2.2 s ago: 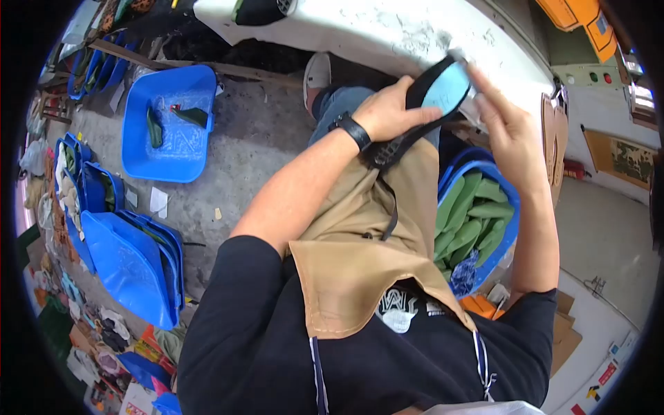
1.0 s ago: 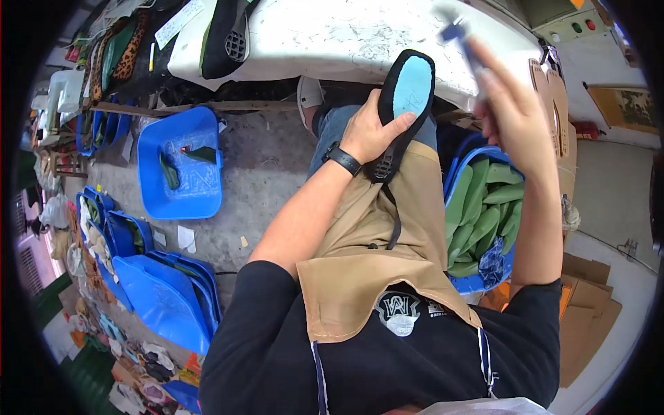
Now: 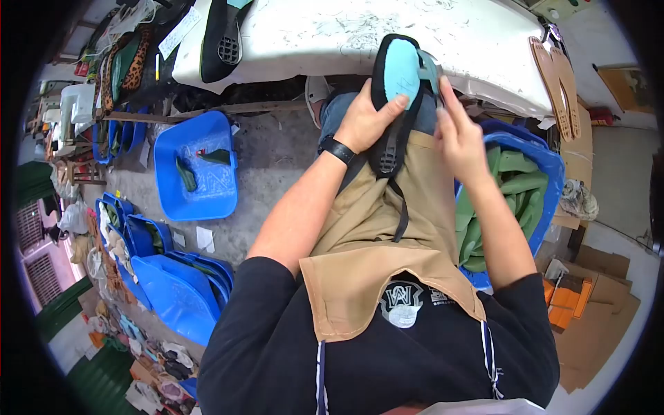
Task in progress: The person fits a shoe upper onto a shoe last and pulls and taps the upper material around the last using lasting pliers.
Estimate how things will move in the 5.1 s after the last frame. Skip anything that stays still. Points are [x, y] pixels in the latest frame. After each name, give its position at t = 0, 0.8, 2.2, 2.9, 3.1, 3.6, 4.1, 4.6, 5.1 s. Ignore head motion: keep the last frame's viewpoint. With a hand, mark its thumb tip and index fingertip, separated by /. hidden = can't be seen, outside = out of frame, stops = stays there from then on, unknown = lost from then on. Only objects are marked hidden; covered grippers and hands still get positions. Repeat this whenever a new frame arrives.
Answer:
black shoe on green last with light blue insole: [394, 106] [363, 17] [367, 17] [367, 22] [367, 23] [377, 112] [375, 164] [389, 157] [397, 166]
metal lasting pliers: [436, 91] [414, 22] [457, 48] [519, 27] [474, 5] [459, 34] [394, 87] [439, 34] [471, 56]
left hand: [402, 96]/[388, 82] [346, 8]/[350, 1] [363, 11]/[349, 13] [358, 22]/[352, 18] [356, 19]/[354, 16] [360, 82]/[371, 74] [384, 127]/[398, 118] [401, 135]/[406, 131] [410, 141]/[410, 142]
right hand: [450, 111]/[447, 79] [453, 40]/outside [518, 64]/[518, 21] [491, 66]/[480, 36] [495, 33]/outside [466, 55]/[465, 41] [404, 103]/[393, 94] [482, 86]/[439, 42] [503, 90]/[468, 43]

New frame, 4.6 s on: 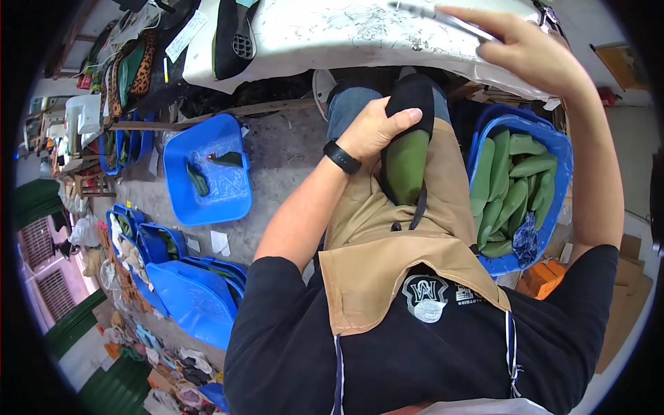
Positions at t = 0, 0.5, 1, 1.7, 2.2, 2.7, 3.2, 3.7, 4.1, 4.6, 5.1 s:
black shoe on green last with light blue insole: [408, 140] [416, 149] [415, 149] [404, 90] [402, 91] [403, 83] [383, 99] [381, 109] [387, 64] [395, 31] [398, 33]
metal lasting pliers: [448, 20] [477, 40] [478, 94] [458, 19] [456, 28] [481, 22] [486, 27] [486, 27] [486, 27] [481, 20] [496, 5]
left hand: [418, 118]/[422, 115] [427, 124]/[426, 126] [423, 126]/[431, 127] [413, 85]/[401, 69] [410, 82]/[401, 64] [386, 49]/[400, 53] [326, 42]/[358, 37] [343, 43]/[366, 34] [295, 45]/[338, 25] [379, 35]/[377, 32] [389, 38]/[384, 34]
right hand: [491, 66]/[447, 28] [509, 69]/[473, 28] [505, 99]/[485, 59] [468, 53]/[463, 13] [465, 50]/[456, 17] [478, 41]/[485, 13] [414, 126]/[388, 107] [428, 126]/[380, 143] [442, 94]/[441, 38] [467, 17]/outside [504, 2]/[489, 2]

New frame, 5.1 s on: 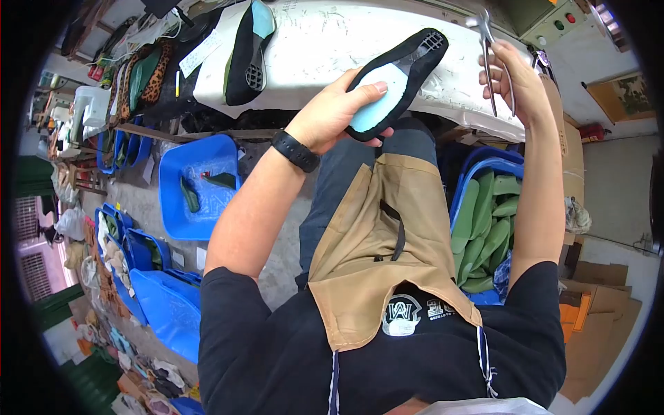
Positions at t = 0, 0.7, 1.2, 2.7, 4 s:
black shoe on green last with light blue insole: [396, 83] [397, 88] [389, 99] [381, 188] [377, 157]
metal lasting pliers: [490, 54] [488, 36] [463, 55] [468, 84] [468, 84]
left hand: [388, 89]/[383, 82] [386, 92]/[377, 79] [376, 133]/[370, 107] [399, 182]/[385, 133] [367, 153]/[352, 121]
right hand: [497, 52]/[483, 52] [481, 28]/[469, 9] [450, 61]/[456, 39] [391, 186]/[387, 144] [411, 184]/[410, 159]

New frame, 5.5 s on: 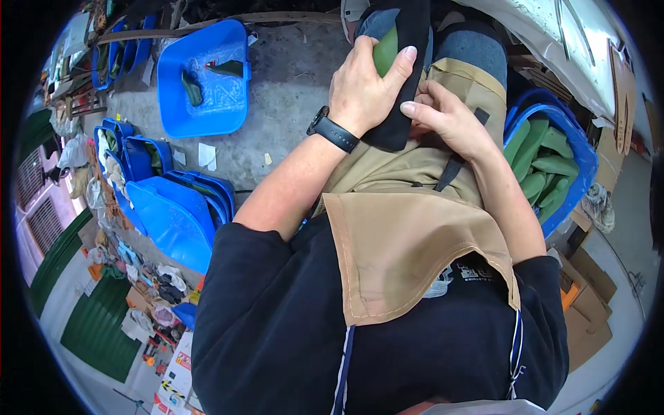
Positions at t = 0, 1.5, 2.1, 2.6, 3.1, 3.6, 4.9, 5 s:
black shoe on green last with light blue insole: [403, 75] [398, 73] [397, 75] [396, 74] [402, 73] [436, 85] [455, 99] [448, 92]
metal lasting pliers: [571, 23] [571, 23] [571, 23] [571, 23] [571, 23] [571, 23] [527, 57] [525, 51]
left hand: [407, 54]/[374, 56] [403, 52]/[373, 56] [402, 54]/[372, 57] [403, 54]/[371, 55] [406, 79]/[380, 54] [459, 42]/[458, 19] [473, 88]/[466, 89] [462, 69]/[458, 76]
right hand: [407, 102]/[409, 105] [414, 95]/[413, 105] [408, 103]/[408, 110] [409, 118]/[408, 121] [425, 105]/[420, 101] [472, 49]/[469, 38] [576, 115]/[529, 50] [578, 98]/[536, 36]

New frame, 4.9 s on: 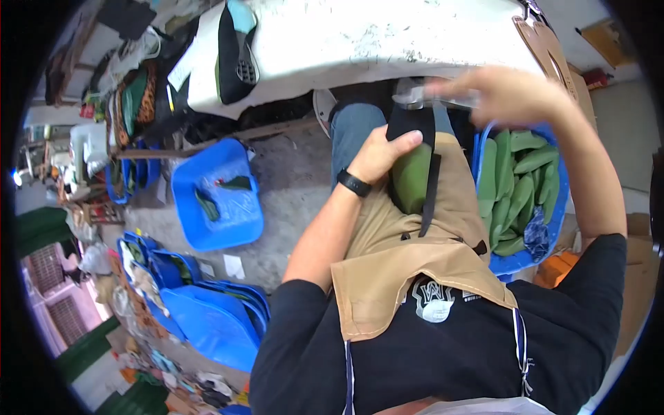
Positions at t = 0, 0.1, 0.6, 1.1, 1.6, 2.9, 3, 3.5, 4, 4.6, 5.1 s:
black shoe on green last with light blue insole: [411, 156] [406, 153] [400, 83] [409, 66] hidden hidden hidden hidden hidden hidden hidden
metal lasting pliers: [441, 98] [440, 92] [460, 27] [460, 27] [460, 27] [460, 27] [460, 27] [460, 27] [459, 22] [472, 62] [428, 120]
black shoe on green last with light blue insole: [236, 52] [236, 52] [236, 52] [236, 52] [236, 52] [236, 52] [236, 52] [236, 52] [228, 36] [378, 141] [377, 151]
left hand: [418, 142]/[417, 144] [406, 132]/[409, 138] [344, 24]/[390, 35] [363, 18]/[398, 29] [323, 8]/[329, 9] [331, 29]/[330, 20] [332, 28]/[331, 20] [331, 27]/[329, 21] [247, 17]/[228, 28] [379, 119]/[367, 102] [382, 112]/[376, 94]
right hand: [488, 114]/[438, 92] [487, 100]/[441, 76] [452, 97]/[415, 118] [471, 91]/[406, 95] unknown

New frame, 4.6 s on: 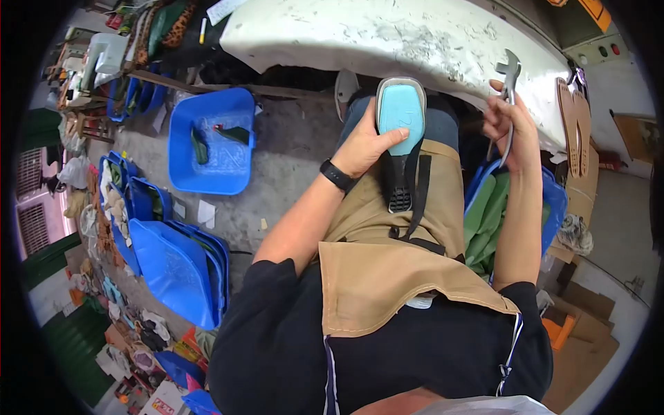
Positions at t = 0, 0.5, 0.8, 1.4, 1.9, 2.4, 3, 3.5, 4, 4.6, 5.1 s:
metal lasting pliers: [506, 104] [448, 140] [447, 140] [454, 144] [451, 156] [464, 137] [424, 159] [473, 126] [474, 132] [549, 128] [482, 118]
black shoe on green last with light blue insole: [399, 143] [405, 150] [404, 154] [409, 161] [419, 157] [426, 159] [423, 159] [424, 157] [435, 160] [482, 153] [433, 156]
left hand: [403, 121]/[396, 101] [409, 117]/[408, 98] [411, 120]/[413, 97] [417, 127]/[422, 110] [412, 120]/[422, 114] [424, 144]/[424, 127] [418, 168]/[418, 133] [436, 147]/[430, 121] [441, 151]/[438, 129] [348, 130]/[343, 123] [364, 99]/[358, 85]
right hand: [501, 95]/[490, 86] [450, 158]/[446, 173] [450, 156]/[448, 176] [453, 169]/[464, 184] [451, 174]/[459, 189] [462, 156]/[468, 177] [441, 167]/[450, 181] [465, 151]/[475, 165] [462, 148]/[457, 140] [522, 143]/[526, 120] [460, 136]/[461, 123]

